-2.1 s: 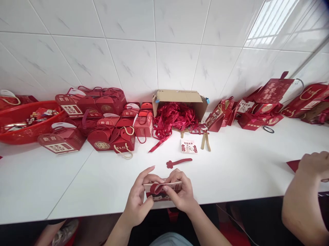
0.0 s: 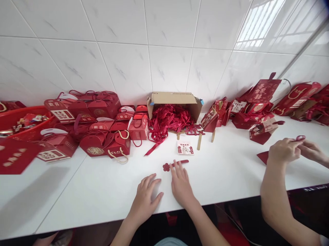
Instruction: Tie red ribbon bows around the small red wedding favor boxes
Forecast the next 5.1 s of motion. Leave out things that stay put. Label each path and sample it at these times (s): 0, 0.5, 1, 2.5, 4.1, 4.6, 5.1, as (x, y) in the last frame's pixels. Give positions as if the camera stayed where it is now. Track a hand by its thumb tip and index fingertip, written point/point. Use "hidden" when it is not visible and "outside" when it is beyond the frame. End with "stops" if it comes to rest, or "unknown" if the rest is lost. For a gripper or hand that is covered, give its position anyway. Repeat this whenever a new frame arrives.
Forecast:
red paper strap with flower end: (175, 164) (168, 172) (173, 180) (188, 143) stops
red satin ribbon: (153, 148) (153, 148) (153, 148) (153, 148) (180, 177) (146, 169) (148, 154)
left hand: (159, 192)/(161, 182) (122, 186)/(122, 182) (124, 186)/(123, 180) (144, 172)/(150, 158) (158, 233)/(161, 237) (105, 140)/(110, 138) unknown
right hand: (177, 180)/(170, 165) (165, 193)/(160, 188) (178, 198)/(174, 195) (183, 176)/(178, 169) (189, 167)/(179, 165) (143, 165)/(137, 162) (145, 159)/(140, 158)

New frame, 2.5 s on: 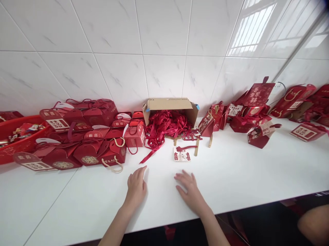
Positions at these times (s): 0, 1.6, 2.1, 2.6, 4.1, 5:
red satin ribbon: (149, 156) (176, 187) (142, 178) (145, 163) (148, 161) (146, 167)
small red favor box with cord handles: (76, 116) (76, 116) (76, 116) hidden hidden (69, 104)
left hand: (139, 181)/(147, 166) outside (99, 149)/(104, 147) unknown
right hand: (180, 185)/(175, 178) (184, 176)/(174, 174) (138, 174)/(132, 171) (141, 167)/(135, 166) (143, 166)/(139, 167) (142, 164)/(140, 167)

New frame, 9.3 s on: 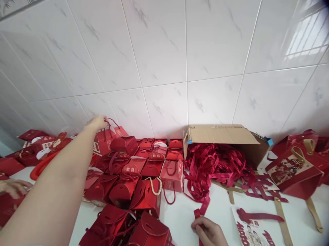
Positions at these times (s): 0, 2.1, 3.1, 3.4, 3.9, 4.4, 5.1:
small red favor box with cord handles: (108, 229) (108, 229) outside outside outside outside outside
large red gift box with cream label: (105, 141) outside stops
left hand: (111, 123)/(109, 121) outside outside outside outside outside outside

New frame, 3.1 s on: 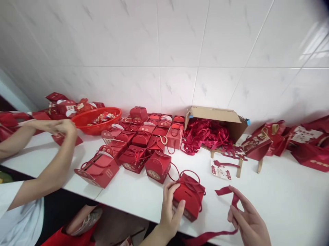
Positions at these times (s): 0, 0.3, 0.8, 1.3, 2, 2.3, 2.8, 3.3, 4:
red satin ribbon: (234, 203) (252, 225) (261, 223) (234, 193) (243, 196) (278, 230) (262, 210) (230, 207) (221, 213)
small red favor box with cord handles: (188, 197) (205, 191) (201, 191) (204, 191) (204, 193) (208, 200) (211, 201) (196, 192) (199, 193)
left hand: (180, 201)/(178, 187) (202, 202)/(199, 183) (197, 202)/(195, 190) (195, 208)/(195, 188) (190, 209)/(183, 213) (178, 207)/(174, 207) (202, 208)/(214, 198) (197, 198)/(201, 191) (200, 188)/(209, 184)
right hand: (233, 205)/(232, 190) (253, 224)/(251, 204) (263, 221)/(254, 217) (226, 188)/(228, 191) (244, 198)/(251, 195) (272, 209)/(265, 192) (263, 209)/(258, 193) (239, 223)/(231, 210) (229, 226)/(218, 213)

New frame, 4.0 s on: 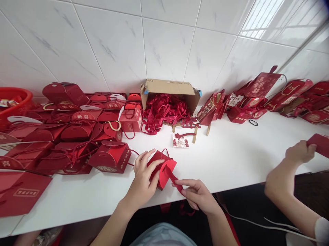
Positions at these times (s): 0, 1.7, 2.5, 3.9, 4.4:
red satin ribbon: (176, 182) (175, 183) (195, 180) (171, 178) (173, 177)
left hand: (155, 170)/(164, 163) (157, 169)/(163, 169) (146, 168)/(146, 162) (140, 165)/(139, 165) (152, 166)/(151, 172)
right hand: (181, 191)/(174, 183) (181, 192)/(174, 178) (252, 183)/(227, 180) (181, 163)/(180, 166) (175, 177)/(180, 186)

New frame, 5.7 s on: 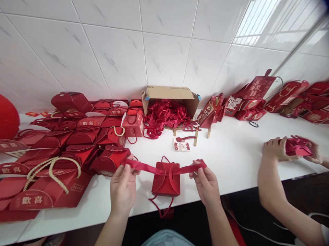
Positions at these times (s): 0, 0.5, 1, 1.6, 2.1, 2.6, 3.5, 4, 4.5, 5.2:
red satin ribbon: (172, 171) (173, 173) (172, 159) (173, 167) (178, 164) (172, 160) (167, 177) (167, 178) (169, 178) (169, 169)
small red favor box with cord handles: (167, 179) (166, 184) (165, 187) (165, 185) (164, 186) (164, 186) (166, 179) (166, 180) (167, 179) (168, 177)
left hand: (127, 164)/(132, 158) (149, 157)/(155, 151) (170, 162)/(176, 148) (164, 198)/(162, 178) (166, 150)/(171, 166) (171, 151)/(173, 151) (140, 180)/(136, 185) (161, 167)/(156, 172) (156, 167)/(150, 168) (165, 170)/(166, 167)
right hand: (200, 168)/(192, 162) (191, 156)/(186, 153) (175, 157)/(172, 171) (179, 157)/(170, 163) (174, 168)/(165, 163) (171, 174)/(160, 170) (205, 182)/(199, 194) (175, 179)/(181, 181) (189, 181)/(190, 190) (173, 175)/(166, 171)

